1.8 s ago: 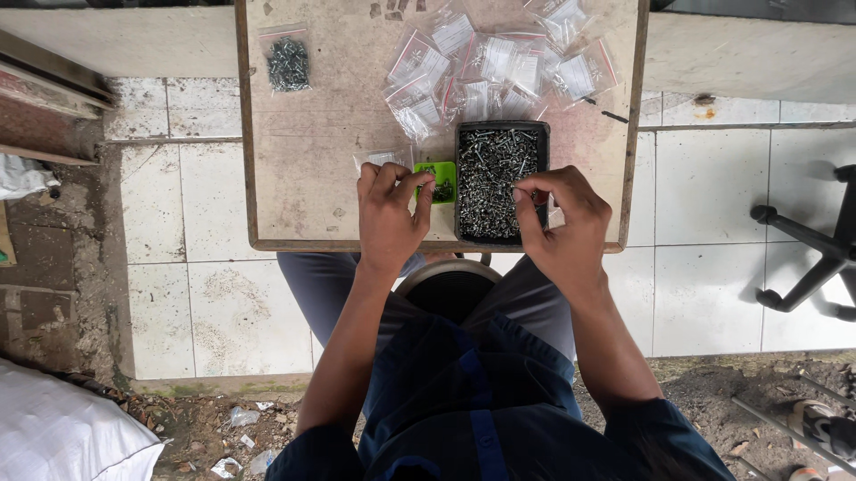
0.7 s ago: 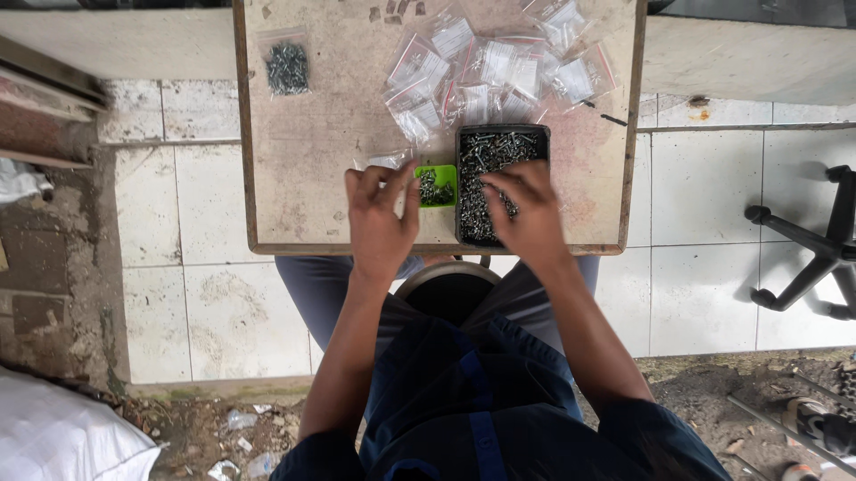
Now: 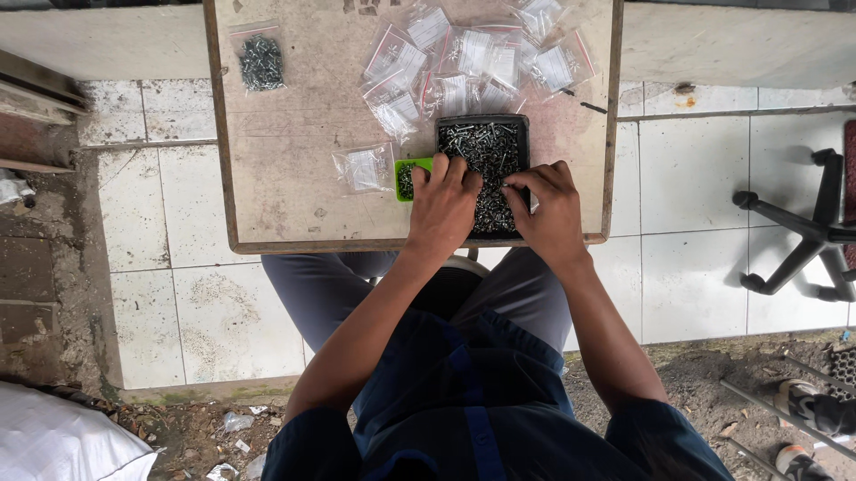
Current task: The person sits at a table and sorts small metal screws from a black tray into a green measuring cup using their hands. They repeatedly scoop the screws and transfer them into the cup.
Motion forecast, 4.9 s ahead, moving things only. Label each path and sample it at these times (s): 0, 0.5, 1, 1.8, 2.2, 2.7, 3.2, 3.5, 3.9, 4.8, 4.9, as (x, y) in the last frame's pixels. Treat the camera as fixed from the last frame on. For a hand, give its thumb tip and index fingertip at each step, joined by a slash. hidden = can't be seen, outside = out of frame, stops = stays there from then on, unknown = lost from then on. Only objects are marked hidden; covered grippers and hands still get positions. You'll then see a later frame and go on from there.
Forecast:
small metal screw: hidden hidden (485, 180) (403, 166) (415, 181) hidden hidden hidden hidden hidden hidden
left hand: (472, 184)/(470, 188) (475, 188)/(468, 196) (488, 186)/(476, 182) (401, 167)/(401, 168) (413, 182)/(408, 179) (395, 178)/(389, 164) (462, 193)/(464, 189) (468, 186)/(467, 185) (464, 192)/(463, 191) (416, 175)/(415, 165) (446, 181)/(446, 174)
right hand: (506, 186)/(505, 180) (487, 200)/(486, 194) (495, 201)/(494, 200) (473, 193)/(472, 192) (490, 190)/(486, 187) (443, 185)/(441, 181) (481, 194)/(476, 189) (503, 194)/(502, 191) (505, 194)/(505, 192) (481, 176)/(477, 163) (478, 197)/(476, 183)

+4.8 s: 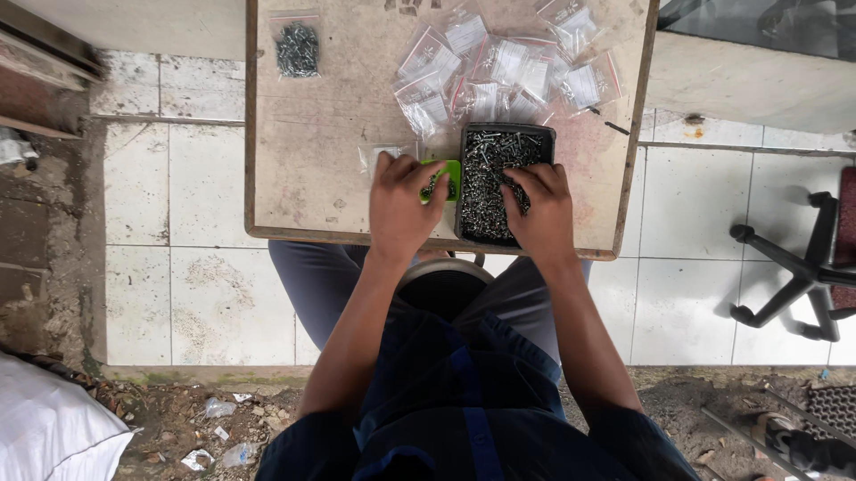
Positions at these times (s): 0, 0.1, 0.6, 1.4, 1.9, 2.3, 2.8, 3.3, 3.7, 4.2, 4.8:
left hand: (444, 176)/(445, 166) (471, 185)/(472, 178) (484, 192)/(480, 191) (430, 176)/(433, 174) (439, 193)/(439, 183) (482, 201)/(475, 202) (487, 198)/(479, 206) (490, 200)/(489, 198) (489, 196)/(485, 194) (487, 192)/(480, 202) (477, 185)/(479, 177)
right hand: (506, 183)/(505, 170) (500, 204)/(500, 190) (497, 205)/(497, 197) (495, 199)/(496, 200) (496, 182)/(495, 170) (498, 211)/(501, 209) (494, 208)/(496, 206) (499, 205)/(498, 205) (508, 200)/(508, 194) (503, 192)/(502, 188) (498, 189)/(497, 182)

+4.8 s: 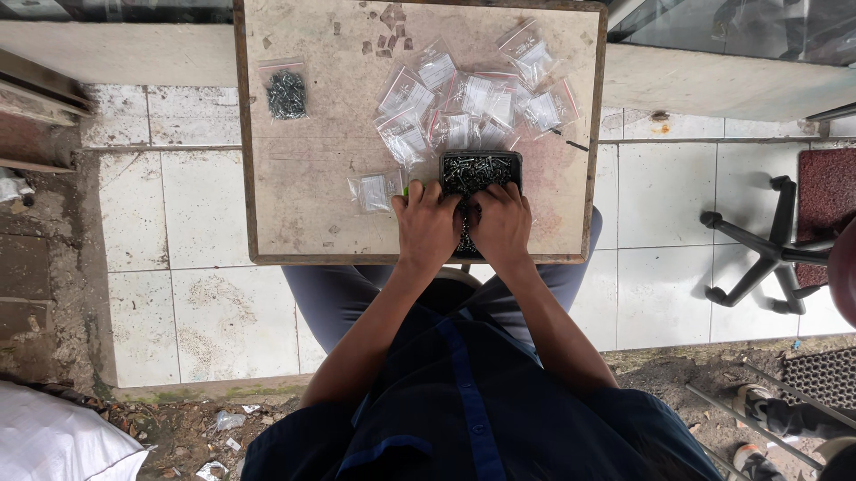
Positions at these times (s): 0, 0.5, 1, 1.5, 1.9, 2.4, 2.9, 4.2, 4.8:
small metal screw: hidden hidden (467, 206) (419, 206) hidden hidden hidden hidden hidden
left hand: (455, 210)/(456, 203) (461, 206)/(457, 211) (461, 210)/(460, 211) (413, 203)/(414, 201) (390, 197)/(395, 188) (465, 212)/(465, 206) (466, 208)/(460, 212) (432, 209)/(435, 209) (430, 210)/(431, 210)
right hand: (474, 211)/(473, 205) (488, 211)/(489, 210) (491, 212)/(496, 213) (493, 212)/(490, 213) (474, 206)/(470, 195) (478, 212)/(478, 206) (478, 214)/(477, 205) (495, 200)/(491, 195) (468, 221)/(470, 211)

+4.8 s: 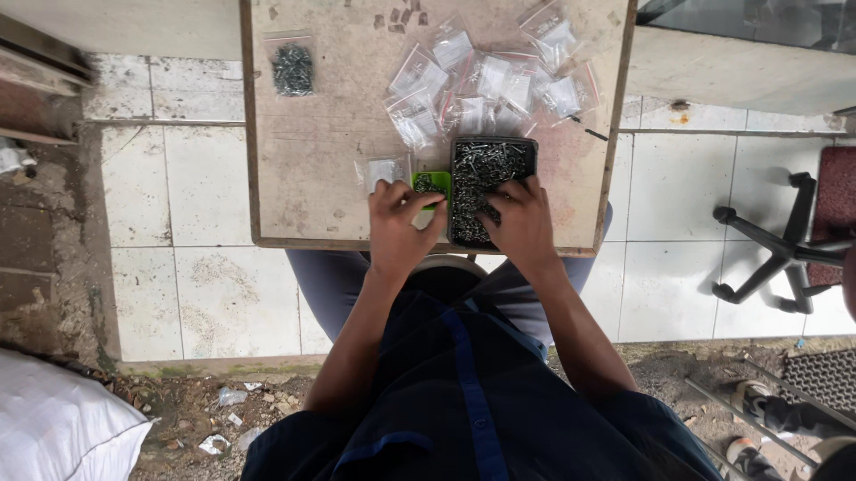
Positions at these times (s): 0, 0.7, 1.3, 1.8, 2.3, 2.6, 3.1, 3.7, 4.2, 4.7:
small metal screw: hidden hidden hidden hidden hidden (482, 204) (427, 191) hidden hidden hidden
left hand: (442, 199)/(442, 199) (478, 200)/(467, 215) (468, 197)/(465, 216) (474, 200)/(471, 214) (489, 200)/(483, 206) (480, 202)/(477, 207) (421, 194)/(423, 195) (428, 199)/(432, 190) (479, 201)/(467, 210) (474, 194)/(475, 195)
right hand: (479, 211)/(482, 201) (488, 210)/(490, 210) (488, 209)/(492, 208) (510, 205)/(512, 206) (519, 205)/(520, 204) (519, 200)/(518, 199) (518, 197)/(517, 196) (486, 201)/(485, 190) (492, 211)/(496, 209) (499, 202)/(499, 201)

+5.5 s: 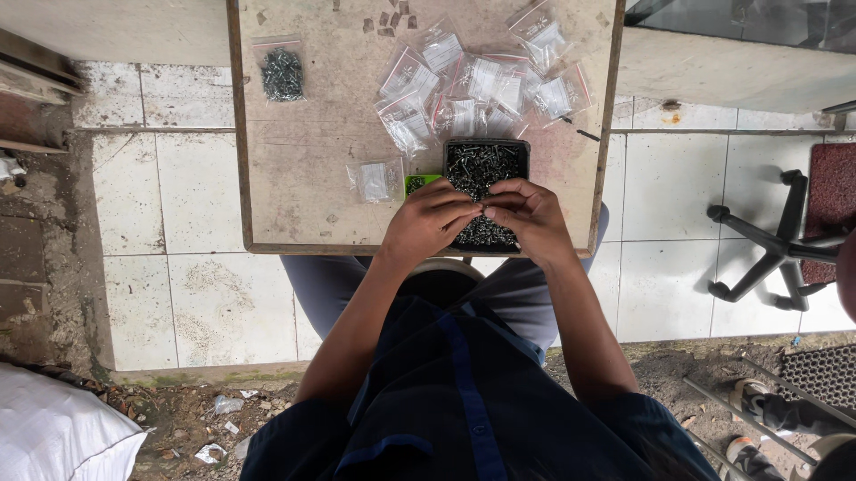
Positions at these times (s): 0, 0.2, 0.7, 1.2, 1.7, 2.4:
small metal screw: (483, 208) (443, 198) hidden hidden hidden hidden
small metal screw: hidden hidden hidden hidden (482, 186) (439, 176)
left hand: (479, 209)/(480, 211) (442, 202)/(445, 194) (414, 192)/(412, 184) (474, 189)/(467, 198) (480, 185)/(477, 186) (436, 176)/(437, 171)
right hand: (483, 212)/(490, 192) (485, 201)/(493, 179) (488, 185)/(485, 170) (486, 200)/(485, 197) (489, 198)/(490, 195) (473, 193)/(473, 192)

